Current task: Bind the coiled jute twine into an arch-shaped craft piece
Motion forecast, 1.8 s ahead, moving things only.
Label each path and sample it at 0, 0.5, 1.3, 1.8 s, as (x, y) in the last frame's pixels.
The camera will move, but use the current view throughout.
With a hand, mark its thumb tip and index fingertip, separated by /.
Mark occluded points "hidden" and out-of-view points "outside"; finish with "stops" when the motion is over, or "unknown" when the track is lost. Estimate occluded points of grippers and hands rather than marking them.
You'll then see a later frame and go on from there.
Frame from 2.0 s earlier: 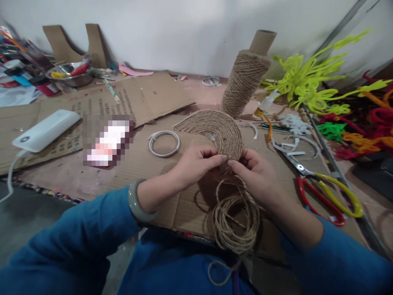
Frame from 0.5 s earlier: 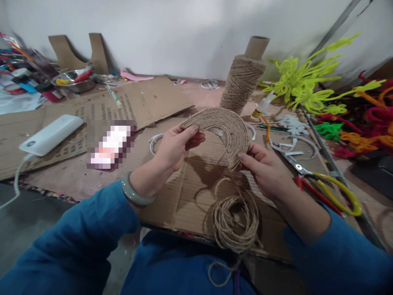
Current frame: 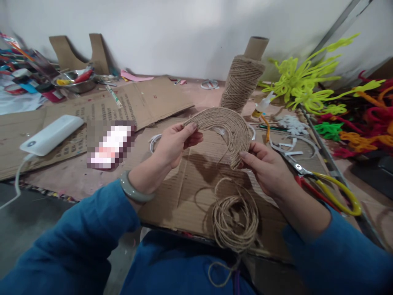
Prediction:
arch-shaped jute twine piece: (225, 120) (225, 128) (215, 112) (214, 114)
left hand: (199, 123)/(197, 129) (204, 130)/(207, 135) (192, 121)/(196, 124) (192, 122)/(196, 126)
right hand: (237, 153)/(236, 152) (243, 148)/(236, 142) (230, 167)/(225, 152) (235, 201)/(219, 176)

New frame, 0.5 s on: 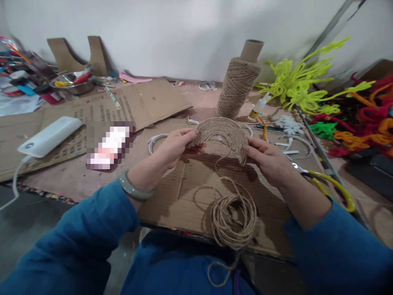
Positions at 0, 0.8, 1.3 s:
arch-shaped jute twine piece: (222, 128) (212, 113) (212, 114)
left hand: (202, 130)/(205, 135) (190, 122)/(194, 125) (190, 123)/(194, 126)
right hand: (240, 147)/(234, 142) (229, 166)/(223, 152) (233, 200)/(218, 175)

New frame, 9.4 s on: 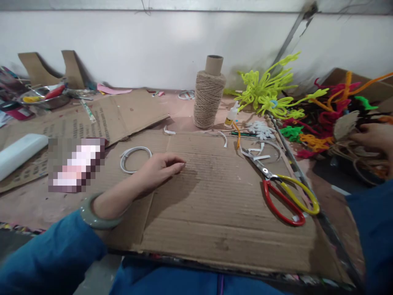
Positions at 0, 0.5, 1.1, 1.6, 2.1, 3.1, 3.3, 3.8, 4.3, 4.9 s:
arch-shaped jute twine piece: hidden (339, 126) (317, 96) (175, 149) (181, 159) (187, 180) (187, 179) (188, 174) (188, 169) (178, 188)
loose coil of jute twine: hidden (363, 162) (289, 165) (204, 195) (210, 204) stops
left hand: (185, 165)/(186, 167) (185, 165)/(186, 168) (189, 173)/(192, 160) (168, 144)/(173, 147) (176, 157)/(180, 163) (192, 194)/(193, 185) (193, 192)/(194, 183) (190, 188)/(192, 177) (190, 183)/(194, 170) (191, 174)/(192, 178)

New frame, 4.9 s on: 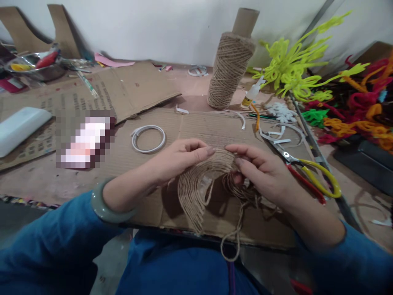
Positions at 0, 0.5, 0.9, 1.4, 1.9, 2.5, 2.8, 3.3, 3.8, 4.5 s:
arch-shaped jute twine piece: (200, 168) (195, 183) (197, 185) (198, 188) (197, 190) (195, 191) (194, 195) (195, 202) (196, 203) (193, 195)
left hand: (220, 152)/(215, 158) (224, 169)/(218, 162) (224, 171)/(219, 164) (229, 167)/(220, 159) (230, 168)/(220, 164) (225, 171)/(214, 165) (219, 171)/(211, 167) (221, 177)/(215, 172) (224, 178)/(216, 172) (218, 168)/(211, 163)
right hand: (234, 161)/(223, 151) (227, 163)/(230, 165) (224, 165)/(227, 170) (225, 161)/(226, 169) (225, 163)/(227, 169) (224, 162)/(224, 178) (224, 163)/(222, 170) (220, 168)/(226, 179) (231, 157)/(230, 174) (217, 178)/(222, 189)

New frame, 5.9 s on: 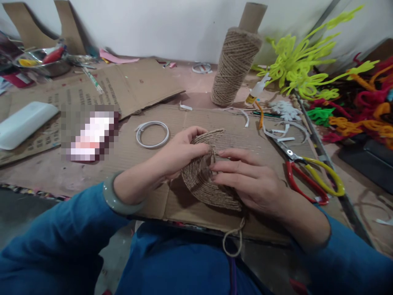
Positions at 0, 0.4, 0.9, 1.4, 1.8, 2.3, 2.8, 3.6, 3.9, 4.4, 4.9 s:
arch-shaped jute twine piece: (192, 174) (190, 168) (191, 165) (219, 112) (207, 115) (208, 118) (204, 122) (215, 119) (215, 122) (210, 121) (209, 119)
left hand: (213, 151)/(212, 138) (208, 143)/(208, 131) (208, 140)/(207, 129) (229, 148)/(222, 146) (224, 150)/(224, 148) (227, 154)/(225, 150) (225, 151)/(223, 144) (225, 159)/(229, 155) (224, 162)/(224, 158) (222, 158)/(222, 153) (223, 155)/(222, 151)
right hand: (232, 176)/(216, 181) (233, 172)/(220, 176) (218, 172)/(211, 172) (227, 156)/(225, 148) (235, 157)/(226, 152) (238, 160)/(225, 160) (236, 167)/(215, 162) (240, 155)/(232, 159) (225, 164)/(230, 178) (220, 166)/(229, 179) (220, 169)/(228, 179)

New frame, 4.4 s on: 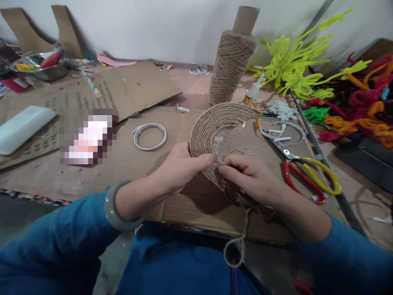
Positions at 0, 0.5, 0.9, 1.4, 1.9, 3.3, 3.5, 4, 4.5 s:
arch-shaped jute twine piece: (206, 122) (205, 120) (201, 114) (199, 114) (215, 109) (247, 120) (244, 121) (239, 109) (229, 116)
left hand: (218, 159)/(218, 154) (219, 156)/(218, 152) (217, 149)/(215, 146) (216, 146)/(214, 138) (223, 148)/(217, 153) (233, 166)/(221, 168) (229, 159)/(220, 165) (218, 153)/(212, 161) (219, 150)/(211, 159)
right hand: (216, 167)/(226, 179) (217, 170)/(225, 179) (221, 170)/(216, 155) (227, 152)/(222, 154) (218, 163)/(223, 169) (220, 154)/(227, 159) (227, 147)/(226, 158) (323, 113)/(308, 127) (250, 134)/(252, 143)

